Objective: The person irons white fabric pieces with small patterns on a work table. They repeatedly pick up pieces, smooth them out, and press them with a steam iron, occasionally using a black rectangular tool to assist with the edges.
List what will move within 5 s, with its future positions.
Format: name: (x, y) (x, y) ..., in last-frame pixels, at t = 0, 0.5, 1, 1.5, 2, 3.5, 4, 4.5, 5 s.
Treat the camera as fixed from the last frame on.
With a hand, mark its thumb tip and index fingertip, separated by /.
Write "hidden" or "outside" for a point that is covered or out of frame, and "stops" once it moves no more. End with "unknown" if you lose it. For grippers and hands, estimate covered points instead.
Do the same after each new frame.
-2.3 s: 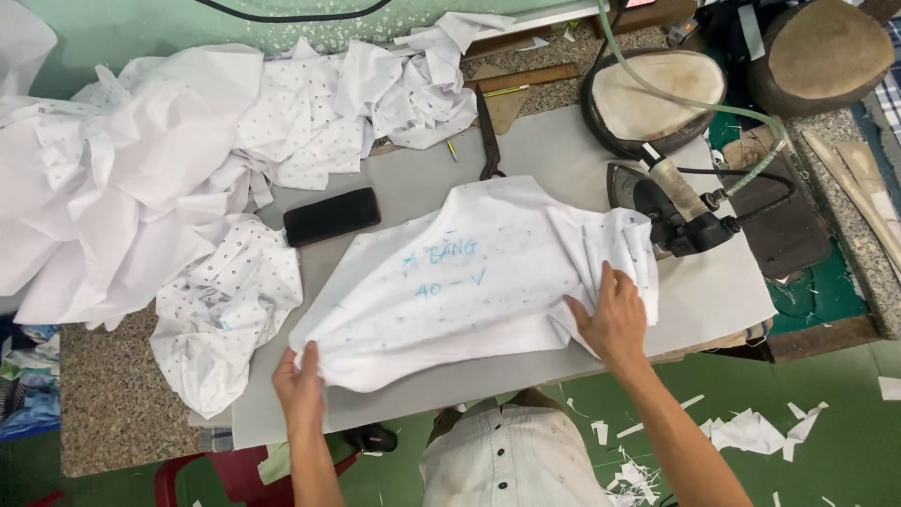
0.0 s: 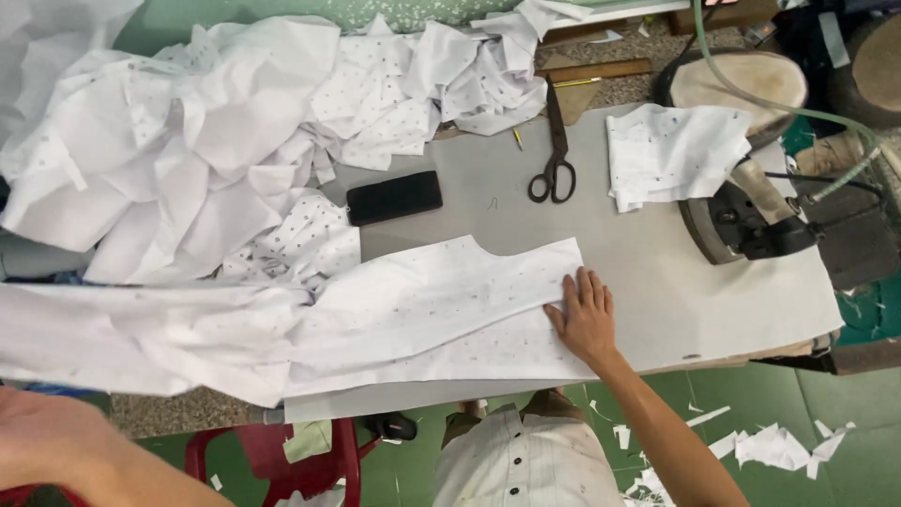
steam iron: (746, 218) (735, 223) (815, 266) (861, 226) (857, 236) stops
white patterned shirt panel: (429, 317) (491, 313) (507, 303) (497, 308) (471, 323) outside (557, 492) (547, 290) (546, 293)
crumpled white fabric piece: hidden (267, 333) (267, 333) (267, 333) (267, 333) (267, 333) (267, 333) (267, 333) (172, 300)
right hand: (547, 308)/(565, 277) (753, 185)/(757, 170) (855, 237)/(858, 238) (843, 207)/(886, 172) (596, 245)/(598, 219) outside (719, 367)/(715, 377) (569, 307)/(581, 271) (566, 296)/(574, 270)

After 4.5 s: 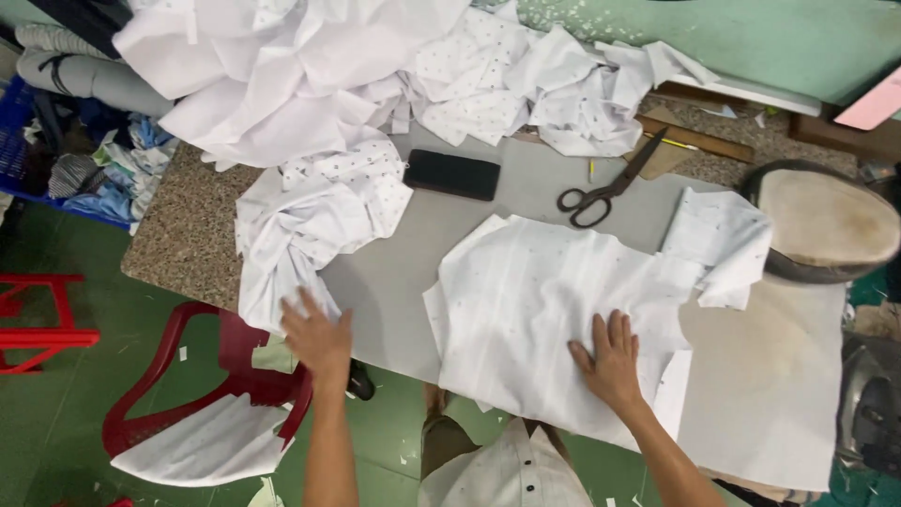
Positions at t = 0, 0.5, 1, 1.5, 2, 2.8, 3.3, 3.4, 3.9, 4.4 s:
steam iron: (876, 406) (876, 406) (876, 406) (876, 406) (876, 406) (876, 406) (876, 406) (876, 406) (898, 417) (885, 418)
white patterned shirt panel: (556, 321) (547, 320) (552, 326) (565, 332) (546, 360) (565, 363) (560, 361) (565, 365) (616, 375) (592, 378)
crumpled white fabric piece: (282, 261) (217, 171) (312, 170) stops
left hand: (350, 312)/(300, 291) (244, 174)/(243, 158) (366, 276)/(358, 260) (443, 341)/(441, 340) (346, 336)/(346, 339) (391, 367)/(378, 355) (429, 403)/(418, 364) (433, 404)/(417, 363) (728, 433)/(701, 382) (690, 416)/(670, 371)
right hand: (570, 346)/(596, 318) (572, 334)/(591, 314) (573, 335)/(593, 316) (652, 411)/(663, 414) (681, 466)/(676, 461) (627, 455)/(654, 430) (617, 475)/(644, 439) (637, 478)/(659, 443) (896, 459)/outside outside

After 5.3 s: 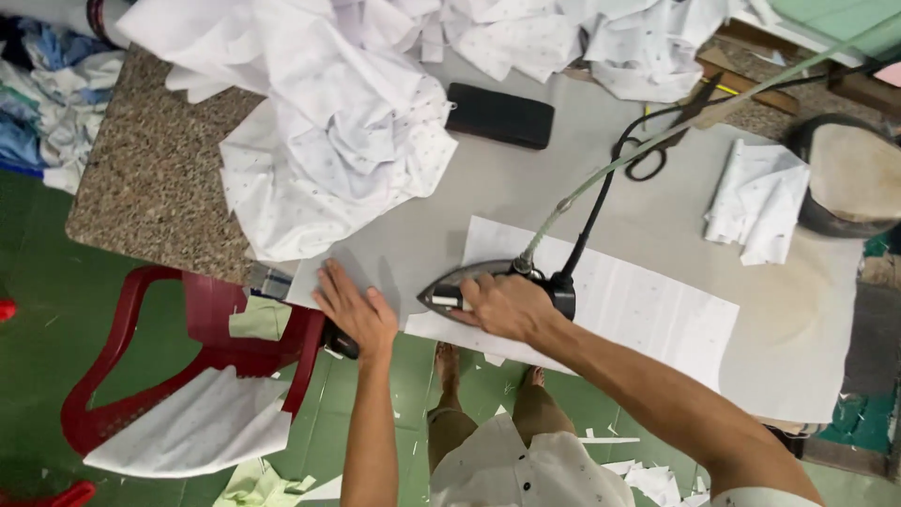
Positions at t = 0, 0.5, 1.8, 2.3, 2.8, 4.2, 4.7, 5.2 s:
steam iron: (490, 293) (468, 270) (727, 331) (782, 355) (777, 350) (700, 357) (892, 357) (899, 340)
white patterned shirt panel: (605, 310) (605, 310) (632, 322) (663, 333) (675, 337) (675, 337) (695, 344) (674, 337)
left hand: (373, 287)/(336, 263) (371, 283)/(331, 264) (543, 266)/(527, 227) (539, 262)/(520, 226) (479, 312)/(439, 291) (450, 281)/(410, 259) (547, 350)/(497, 329) (534, 346)/(489, 324)
right hand: (456, 315)/(471, 289) (436, 261)/(462, 250) (756, 298)/(771, 319) (814, 330)/(828, 345) (793, 343)/(813, 334) (712, 336)/(721, 344) outside (896, 381)/outside

